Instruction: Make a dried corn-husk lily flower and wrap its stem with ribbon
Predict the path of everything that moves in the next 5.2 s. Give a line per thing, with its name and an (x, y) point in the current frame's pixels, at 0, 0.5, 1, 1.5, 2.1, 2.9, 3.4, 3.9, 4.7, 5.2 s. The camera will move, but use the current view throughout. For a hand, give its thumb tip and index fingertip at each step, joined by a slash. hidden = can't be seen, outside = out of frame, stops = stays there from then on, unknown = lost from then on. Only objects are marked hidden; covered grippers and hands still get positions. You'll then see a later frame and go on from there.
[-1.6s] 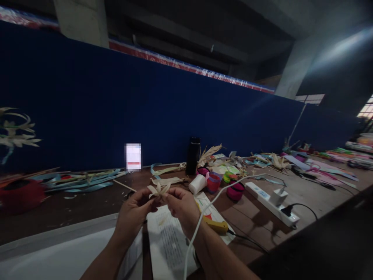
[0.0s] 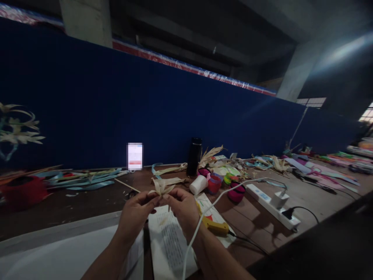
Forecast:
corn-husk petal: (169, 189) (168, 190) (167, 190) (166, 190) (167, 188) (168, 190) (180, 194) (172, 190) stops
right hand: (165, 196)/(165, 198) (165, 197)/(163, 197) (165, 197)/(162, 197) (164, 200)/(162, 197) (166, 194)/(164, 197) (166, 193)/(166, 197) (179, 197)/(180, 198) (169, 194)/(170, 196) (167, 194)/(167, 197) (167, 194)/(167, 198)

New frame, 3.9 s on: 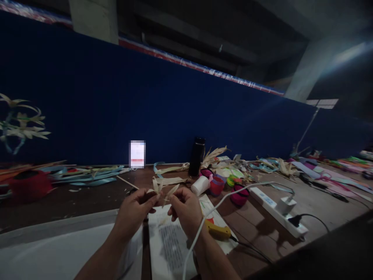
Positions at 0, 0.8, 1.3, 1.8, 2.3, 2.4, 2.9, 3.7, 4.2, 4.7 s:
left hand: (161, 196)/(160, 195) (163, 197)/(162, 202) stops

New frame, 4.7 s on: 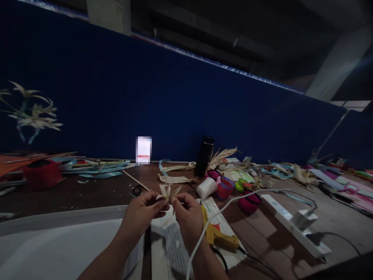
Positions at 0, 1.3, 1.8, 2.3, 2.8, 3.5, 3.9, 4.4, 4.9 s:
corn-husk lily flower: (166, 194) (165, 193) (166, 193) (164, 193) (164, 192) (165, 192) (161, 192) (152, 185) (162, 198)
corn-husk petal: (176, 191) (176, 191) (177, 192) (181, 192) (179, 193) (177, 193) (178, 193) (184, 187) (176, 191)
left hand: (168, 199)/(166, 201) (169, 200)/(162, 203) (169, 200)/(162, 204) (168, 199)/(161, 204) (168, 199)/(162, 204) (169, 199)/(165, 203) (167, 199)/(162, 200) (157, 190)/(153, 191) (162, 200)/(160, 203)
right hand: (173, 198)/(173, 202) (173, 198)/(172, 202) (176, 195)/(175, 199) (179, 193)/(180, 197) (177, 195)/(178, 197) (176, 194)/(175, 200) (178, 194)/(176, 197) (183, 192)/(183, 188) (176, 194)/(178, 192)

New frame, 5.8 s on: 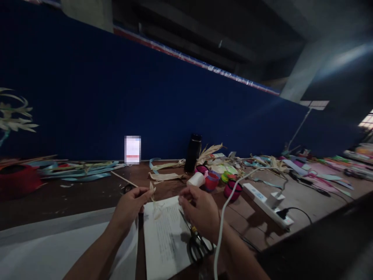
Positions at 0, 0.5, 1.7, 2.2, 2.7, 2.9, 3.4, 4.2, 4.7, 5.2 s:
corn-husk petal: (152, 189) (152, 190) (148, 187) (147, 186) (147, 186) (147, 186) (147, 186) (152, 190) (155, 189) (167, 183)
black-handled scissors: (194, 237) (194, 239) (159, 220) (156, 219) (158, 218) (158, 218) (166, 217) (168, 245) (164, 244) (164, 244)
left hand: (154, 190)/(153, 191) (154, 191)/(153, 192) (148, 186)/(147, 186) (148, 185)/(148, 187) (149, 185)/(149, 187) (150, 186)/(149, 187) (151, 186)/(150, 187) (153, 191)/(153, 188) (156, 192)/(155, 181) (139, 186)/(141, 186)
right hand: (184, 198)/(182, 198) (204, 252)/(198, 240) (155, 227)/(158, 219) (149, 225)/(150, 219) (153, 223)/(152, 220) (153, 223)/(152, 220) (159, 224)/(160, 218) (182, 264)/(180, 258) (153, 190)/(154, 193) (166, 179)/(166, 183)

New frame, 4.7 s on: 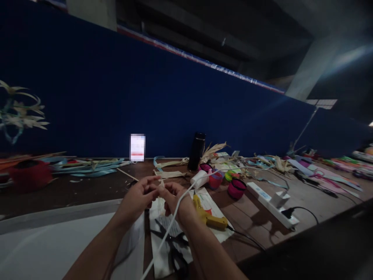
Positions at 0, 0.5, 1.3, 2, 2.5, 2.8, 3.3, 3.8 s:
corn-husk lily flower: hidden (163, 206) (163, 206) (163, 206) (160, 198) (162, 182) (161, 177) (162, 177)
corn-husk petal: (161, 185) (172, 180) (177, 181) (179, 181) hidden hidden hidden (168, 183)
left hand: (162, 188)/(160, 178) (145, 183)/(147, 183) (151, 190)/(154, 193) (151, 187)/(153, 191) (151, 188)/(154, 190) (145, 179)/(142, 167) (160, 186)/(160, 185) (160, 186)/(160, 186)
right hand: (159, 186)/(160, 189) (172, 176)/(171, 180) (177, 181)/(175, 186) (179, 181)/(176, 186) (162, 202)/(162, 201) (161, 193)/(161, 195) (162, 190)/(163, 195) (174, 183)/(172, 184)

